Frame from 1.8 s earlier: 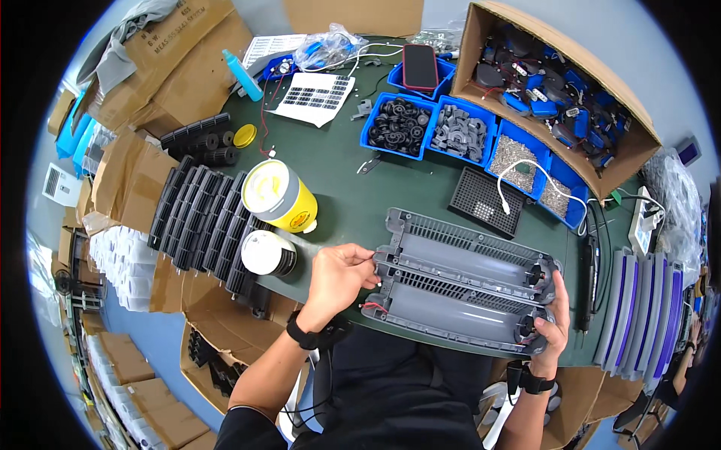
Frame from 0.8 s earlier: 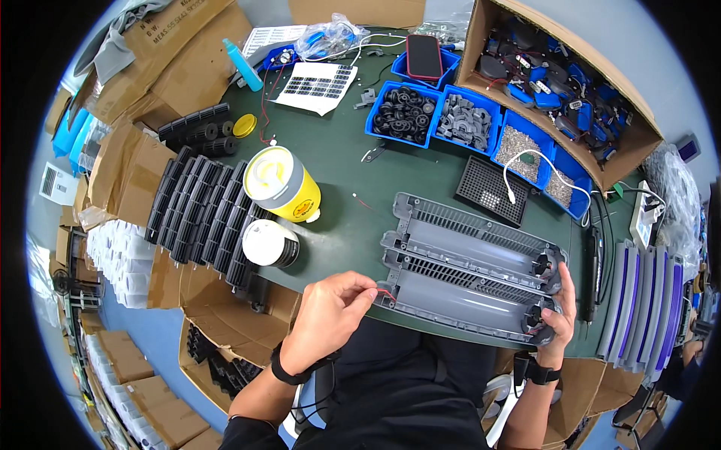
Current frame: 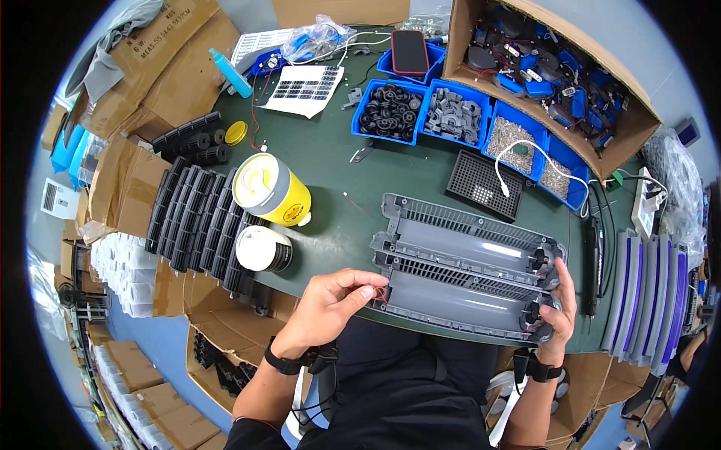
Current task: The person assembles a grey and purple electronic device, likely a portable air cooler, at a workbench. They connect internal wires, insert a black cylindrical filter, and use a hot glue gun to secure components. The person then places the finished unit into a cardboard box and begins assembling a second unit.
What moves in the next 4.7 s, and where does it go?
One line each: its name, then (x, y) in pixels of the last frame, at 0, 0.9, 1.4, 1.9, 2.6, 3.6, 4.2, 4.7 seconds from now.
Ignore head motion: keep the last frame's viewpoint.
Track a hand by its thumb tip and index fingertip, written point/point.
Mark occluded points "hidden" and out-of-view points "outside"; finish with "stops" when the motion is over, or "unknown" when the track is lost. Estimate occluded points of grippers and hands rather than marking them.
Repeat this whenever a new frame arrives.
grey plastic fan housing: (462, 298) (459, 298) (462, 294) (466, 290) (457, 296) (481, 309) (498, 305) hidden
grey plastic fan housing: (467, 240) (467, 237) (470, 239) (470, 236) (466, 238) (484, 246) (507, 247) hidden
black cylindrical fan rotor: hidden hidden hidden hidden (224, 218) (448, 302) (442, 302) (442, 302)
black cylindrical fan rotor: hidden hidden hidden hidden (206, 217) (519, 265) (519, 252) (512, 250)
left hand: (371, 290)/(383, 281) (337, 272)/(341, 273) (328, 299)/(323, 301) (255, 269)/(224, 238) (225, 262)/(200, 242) (408, 296)/(414, 239) (437, 259)/(415, 223) (428, 258)/(414, 223)
right hand: (546, 313)/(552, 258) (546, 314)/(552, 259) (551, 309)/(558, 255) (552, 305)/(558, 251) (545, 313)/(548, 259) (529, 310)/(545, 252) (522, 312)/(547, 251) unknown

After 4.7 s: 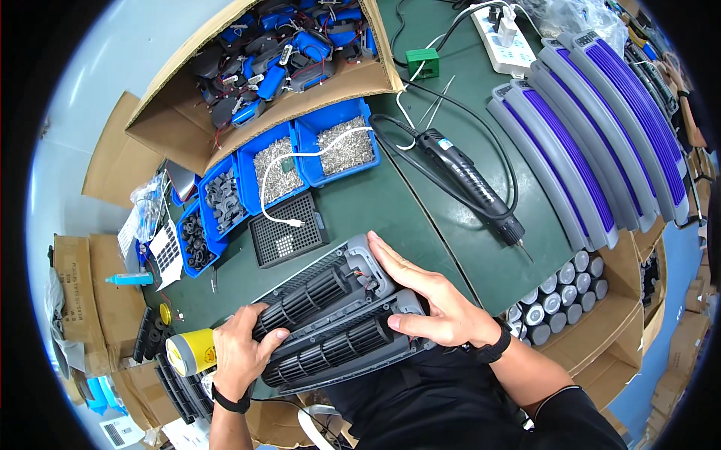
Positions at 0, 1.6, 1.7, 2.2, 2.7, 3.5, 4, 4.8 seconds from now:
grey plastic fan housing: hidden (345, 349) (345, 349) (349, 350) (349, 349) (391, 323) (386, 318) (389, 315)
grey plastic fan housing: hidden (301, 300) (302, 301) (306, 306) (304, 305) (349, 276) (351, 271) (357, 265)
black cylindrical fan rotor: (331, 352) (343, 342) (343, 342) (342, 342) (351, 337) (382, 327) stops
left hand: (289, 331)/(263, 312) (323, 379)/(298, 357) (323, 378)/(298, 357) (322, 371)/(299, 351) (333, 363)/(310, 343) (341, 324)/(339, 304) (210, 258)/(210, 236) (197, 324)/(209, 307)

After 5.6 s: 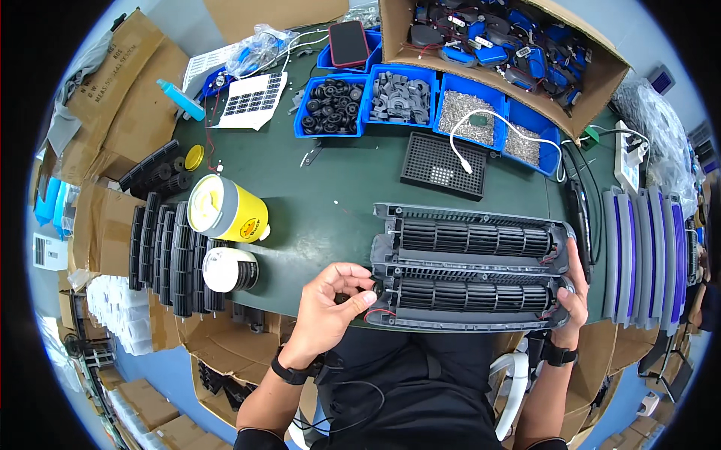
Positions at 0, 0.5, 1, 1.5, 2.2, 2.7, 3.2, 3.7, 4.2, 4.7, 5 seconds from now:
small round black bushing: (341, 298) (346, 296) (346, 300) (348, 302) (323, 261) (366, 232) (361, 236) (368, 221) (380, 231) stops
left hand: (372, 296)/(366, 275) (381, 295)/(374, 278) (381, 296)/(376, 278) (383, 300)/(377, 282) (342, 270)/(340, 232) (369, 237)/(371, 226) (365, 244)/(364, 230) (365, 231)/(363, 212) (377, 245)/(369, 221) (379, 239)/(377, 225) (380, 241)/(380, 223)

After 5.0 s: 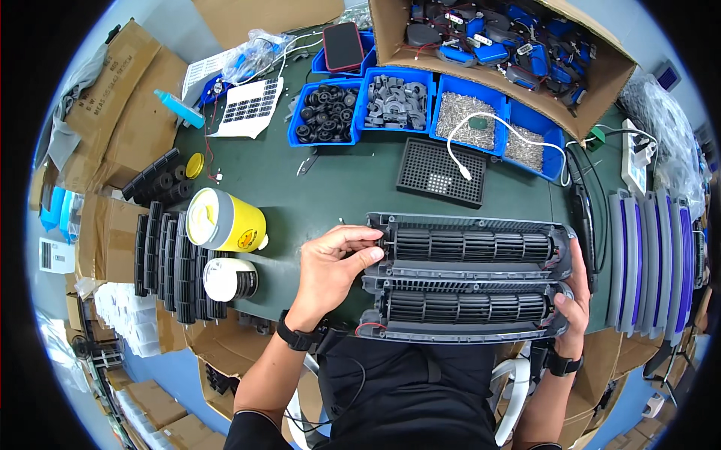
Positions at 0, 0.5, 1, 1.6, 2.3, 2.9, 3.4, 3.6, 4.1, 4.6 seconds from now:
grey plastic fan housing: (463, 310) (465, 309) (465, 309) (464, 309) (465, 307) (464, 297) (461, 298) (458, 290) stops
grey plastic fan housing: (467, 246) (468, 246) (469, 246) (468, 246) (469, 242) (474, 231) (471, 231) (471, 225) (466, 224) (465, 229)
left hand: (378, 250)/(378, 232) (375, 246)/(376, 226) (378, 245)/(376, 227) (379, 237)/(371, 224) (360, 272)/(363, 250) (369, 259)/(375, 248) (368, 263)/(375, 254) (365, 258)/(371, 245) (387, 122)/(401, 102) (390, 119)/(397, 110)
right hand: (561, 300)/(567, 238) (561, 299)/(569, 236) (561, 299)/(568, 237) (562, 298)/(568, 237) (559, 295)/(566, 234) (552, 301)/(568, 227) (555, 306)/(557, 239) (552, 298)/(558, 230) (552, 295)/(555, 232) (549, 298)/(549, 237)

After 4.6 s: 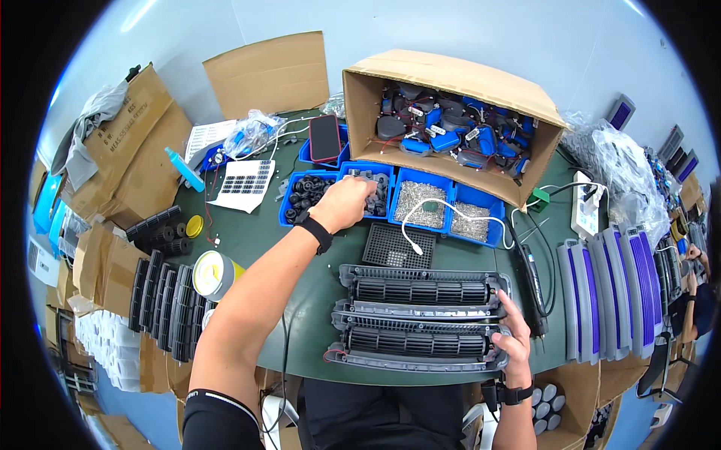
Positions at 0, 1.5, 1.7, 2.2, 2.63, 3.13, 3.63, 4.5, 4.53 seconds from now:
small grey arched clamp: hidden (297, 330) (326, 334) (347, 336) stops
small grey arched clamp: hidden (316, 331) (316, 331) (316, 331) (316, 331) (310, 334) (345, 282) (354, 281) (354, 281)
left hand: (361, 203)/(367, 195) (297, 334)/(306, 316) (324, 340)/(324, 324) (345, 338)/(346, 330) (293, 313)/(298, 299) (316, 333)/(312, 330) (341, 285)/(338, 278) (299, 313)/(303, 292) (280, 327)/(285, 305)

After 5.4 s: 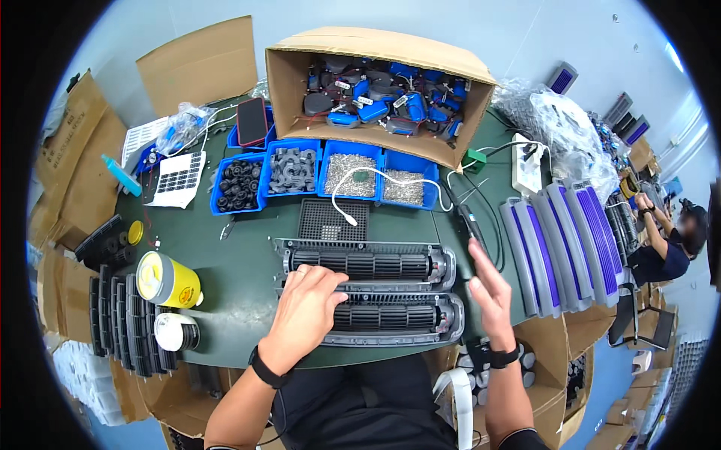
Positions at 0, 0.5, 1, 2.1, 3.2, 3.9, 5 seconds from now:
black electric screwdriver: (472, 234) (519, 220) (409, 153) (361, 147) (344, 160) (345, 170) (356, 160)
left hand: (342, 298)/(344, 278) (346, 298)/(353, 288) (360, 296)/(372, 247) (355, 288)/(371, 249) (360, 300)/(375, 254) stops
right hand: (468, 283)/(471, 247) (506, 233)/(514, 199) (380, 152)/(387, 131) (325, 177)/(338, 153) (315, 185)/(326, 159) (320, 190)/(326, 169) (329, 159)/(339, 151)

